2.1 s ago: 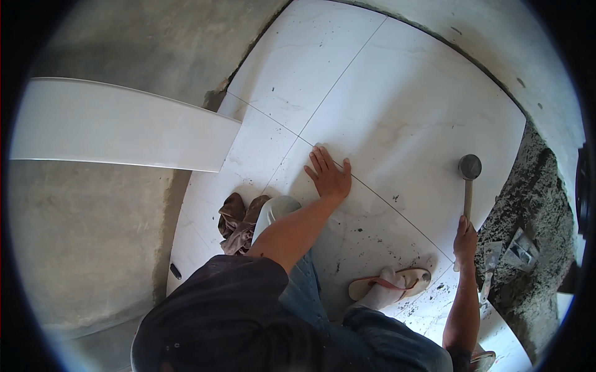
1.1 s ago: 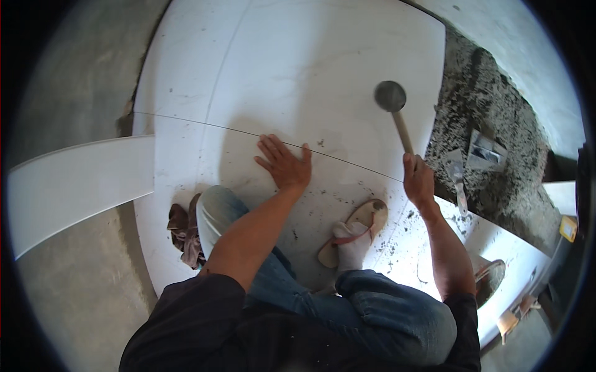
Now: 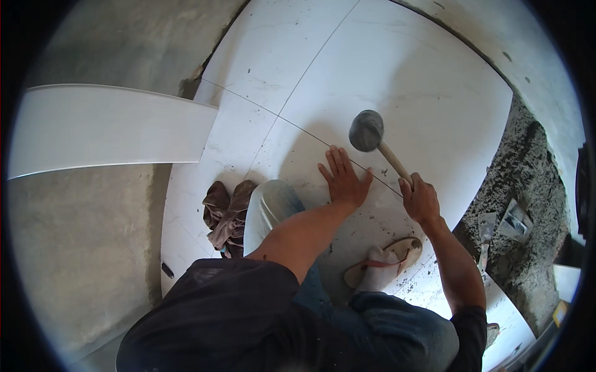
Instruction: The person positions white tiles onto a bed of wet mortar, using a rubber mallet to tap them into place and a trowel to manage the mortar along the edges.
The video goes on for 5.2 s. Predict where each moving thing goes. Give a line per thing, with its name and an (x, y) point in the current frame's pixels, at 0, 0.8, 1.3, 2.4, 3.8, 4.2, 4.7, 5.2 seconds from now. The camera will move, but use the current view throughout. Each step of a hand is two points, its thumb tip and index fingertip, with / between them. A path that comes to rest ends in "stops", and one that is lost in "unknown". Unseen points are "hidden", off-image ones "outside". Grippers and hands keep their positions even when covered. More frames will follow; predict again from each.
rubber mallet with wooden handle: (383, 149) (413, 172) (446, 214) (416, 209) (475, 193) (472, 198) (459, 181) (471, 172)
left hand: (369, 168)/(338, 148) (367, 165)/(327, 134) (324, 136)/(297, 96) (384, 203)/(382, 173) (384, 207)/(399, 192) stops
right hand: (400, 179)/(412, 186) (418, 199)/(423, 206) (435, 234)/(437, 239) (422, 242)/(429, 246) (451, 219)/(445, 225) (451, 221)/(442, 229) (451, 213)/(445, 221) (454, 207)/(448, 221)

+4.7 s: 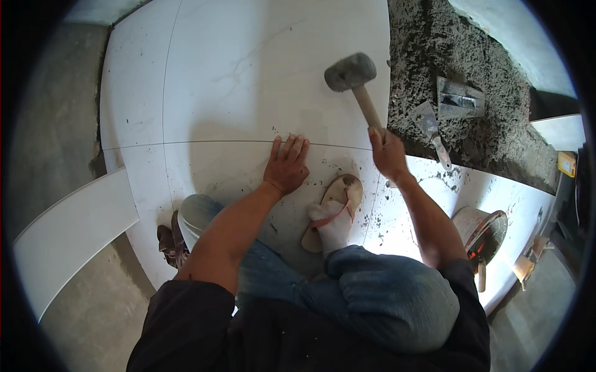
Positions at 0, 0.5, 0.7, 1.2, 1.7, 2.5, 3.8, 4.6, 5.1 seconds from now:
rubber mallet with wooden handle: (360, 93) (367, 76) (359, 85) (362, 82) (393, 212) (386, 226) stops
metal putty knife: (433, 133) (433, 133) (433, 133) (433, 133) (433, 133) (433, 133) (467, 147) (465, 196) (471, 179)
left hand: (303, 163)/(308, 141) (303, 165)/(307, 144) (296, 155)/(283, 132) (357, 198)/(354, 169) (228, 211)/(213, 190) (252, 130)/(225, 125) (386, 191)/(376, 169) (398, 171)/(387, 141) (344, 196)/(340, 185)
right hand: (372, 129)/(374, 140) (371, 122)/(376, 139) (371, 123)/(374, 137) (369, 124)/(372, 132) (390, 226)/(393, 237) (447, 152)/(459, 149) (459, 166)/(462, 172) (459, 206)/(457, 210) (462, 195)/(467, 195)

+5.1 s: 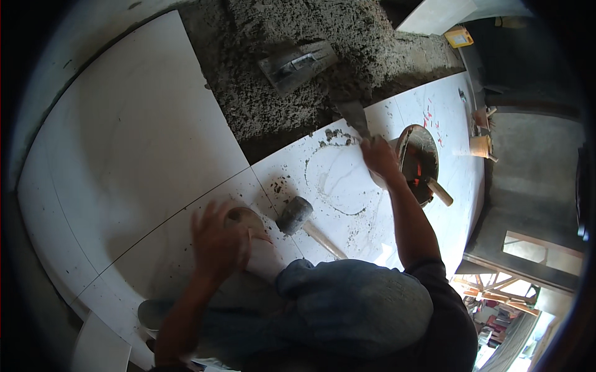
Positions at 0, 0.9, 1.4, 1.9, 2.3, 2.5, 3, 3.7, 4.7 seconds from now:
rubber mallet with wooden handle: (307, 227) (307, 227) (307, 227) (307, 227) (307, 227) (307, 227) (307, 227) (307, 227) (213, 134)
metal putty knife: (359, 124) (361, 106) (100, 264) (103, 265) (130, 246) (186, 209) (307, 115) (303, 78) (303, 78)
left hand: (237, 233)/(232, 224) (195, 345)/(193, 351) (171, 334)/(166, 340) (171, 335)/(167, 342) (170, 334)/(167, 341) (168, 338)/(169, 345) (182, 342)/(174, 347) (213, 184)/(183, 173) (198, 188)/(171, 176)
right hand: (361, 144)/(369, 138) (368, 127)/(366, 123) (109, 264)/(107, 253) (111, 263)/(111, 252) (146, 237)/(144, 227) (211, 197)/(209, 186) (333, 115)/(330, 110) (323, 229)/(333, 218) (233, 161)/(239, 162)

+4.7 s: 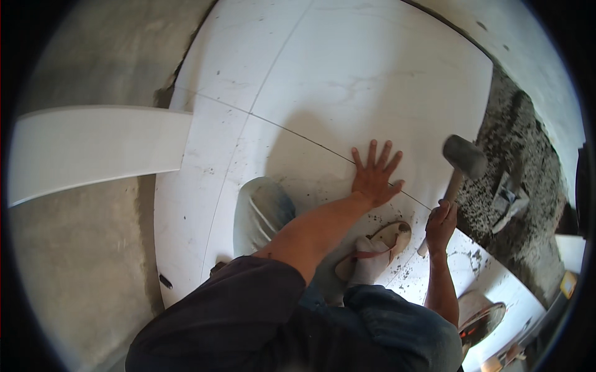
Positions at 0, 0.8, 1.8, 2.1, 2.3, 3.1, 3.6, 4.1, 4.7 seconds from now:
rubber mallet with wooden handle: (457, 177) (436, 170) (465, 155) (444, 148) (460, 146) (475, 149) (470, 165) (462, 160) (450, 161)
left hand: (404, 182)/(399, 150) (345, 137)/(305, 120) (349, 137)/(308, 122) unknown
right hand: (444, 202)/(439, 205) (433, 193)/(431, 202) (454, 181)/(445, 196) (453, 173)/(450, 187) (456, 173)/(449, 186) (459, 169)/(450, 187) (463, 184)/(452, 198) stops

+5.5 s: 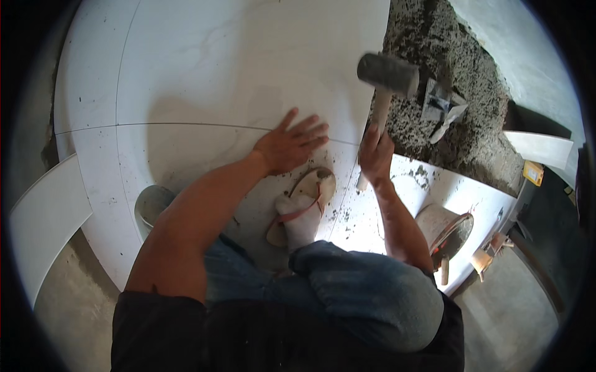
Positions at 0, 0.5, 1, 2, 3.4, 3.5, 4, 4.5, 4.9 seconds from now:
rubber mallet with wooden handle: (384, 96) (380, 86) (365, 48) (397, 30) outside outside outside outside outside
left hand: (310, 155)/(323, 134) (310, 157)/(328, 140) (309, 156)/(327, 138) (316, 163)/(331, 141) outside outside outside outside unknown
right hand: (367, 124)/(365, 132) (374, 115)/(371, 127) (376, 71)/(368, 88) (367, 51)/(361, 73) outside/(362, 7) outside/(360, 4) outside outside/(371, 4) outside

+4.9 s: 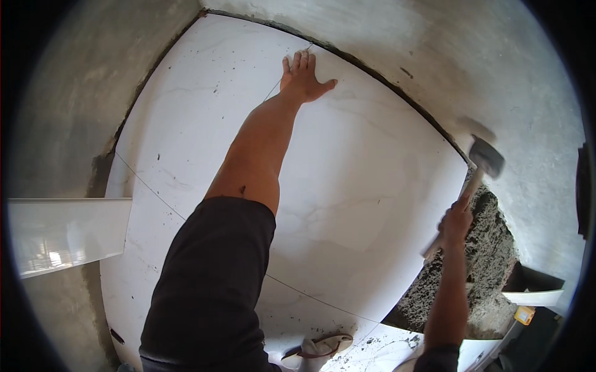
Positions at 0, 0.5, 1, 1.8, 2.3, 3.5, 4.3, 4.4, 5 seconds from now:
rubber mallet with wooden handle: (479, 173) (473, 188) (440, 193) (449, 208) (436, 223) (426, 226) (455, 246) (462, 253) (407, 263)
right hand: (465, 197)/(451, 213) (453, 212)/(444, 228) (443, 216)/(435, 229) (439, 231)/(425, 246) (422, 245)/(413, 256) (409, 256)/(400, 267) (424, 263)/(410, 272) (428, 266)/(412, 273) (396, 284)/(390, 288)

